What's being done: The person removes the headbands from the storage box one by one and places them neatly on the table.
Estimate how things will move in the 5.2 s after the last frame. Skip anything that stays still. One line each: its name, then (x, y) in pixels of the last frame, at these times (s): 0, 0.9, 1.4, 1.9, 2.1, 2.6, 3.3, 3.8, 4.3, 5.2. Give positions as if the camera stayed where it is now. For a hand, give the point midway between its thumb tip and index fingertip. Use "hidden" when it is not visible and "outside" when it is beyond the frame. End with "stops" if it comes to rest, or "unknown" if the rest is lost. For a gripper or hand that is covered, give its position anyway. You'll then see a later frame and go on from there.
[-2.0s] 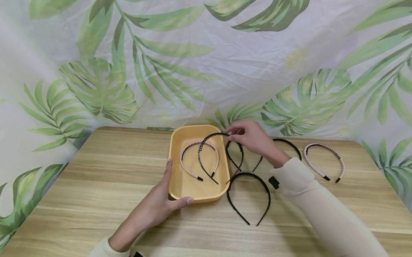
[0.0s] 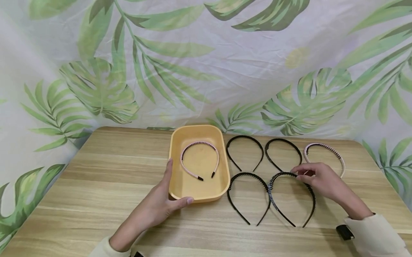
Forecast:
right hand: (284, 174) (287, 177) (287, 177) (287, 177) (287, 177) (289, 176) (282, 169) (268, 164) (252, 156) (214, 144)

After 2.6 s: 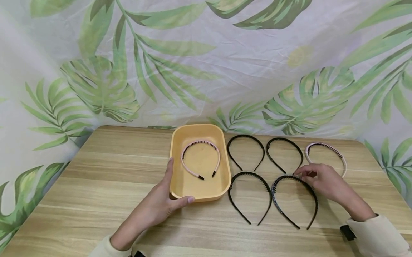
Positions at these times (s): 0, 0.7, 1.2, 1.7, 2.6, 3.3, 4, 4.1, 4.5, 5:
right hand: (290, 176) (283, 169) (269, 164) (254, 156) (215, 143) (195, 144) (188, 141) stops

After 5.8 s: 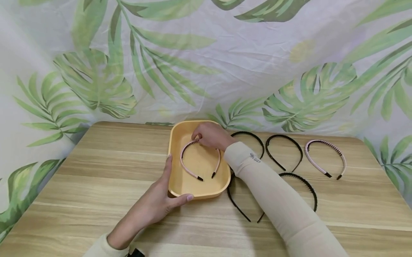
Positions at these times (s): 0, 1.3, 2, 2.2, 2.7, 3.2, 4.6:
pink headband with black teeth: (200, 158) (196, 161) (197, 159) (198, 157) (203, 151) (229, 149) (321, 186)
right hand: (187, 141) (187, 139) (188, 137) (190, 135) (197, 127) (222, 124) (307, 159)

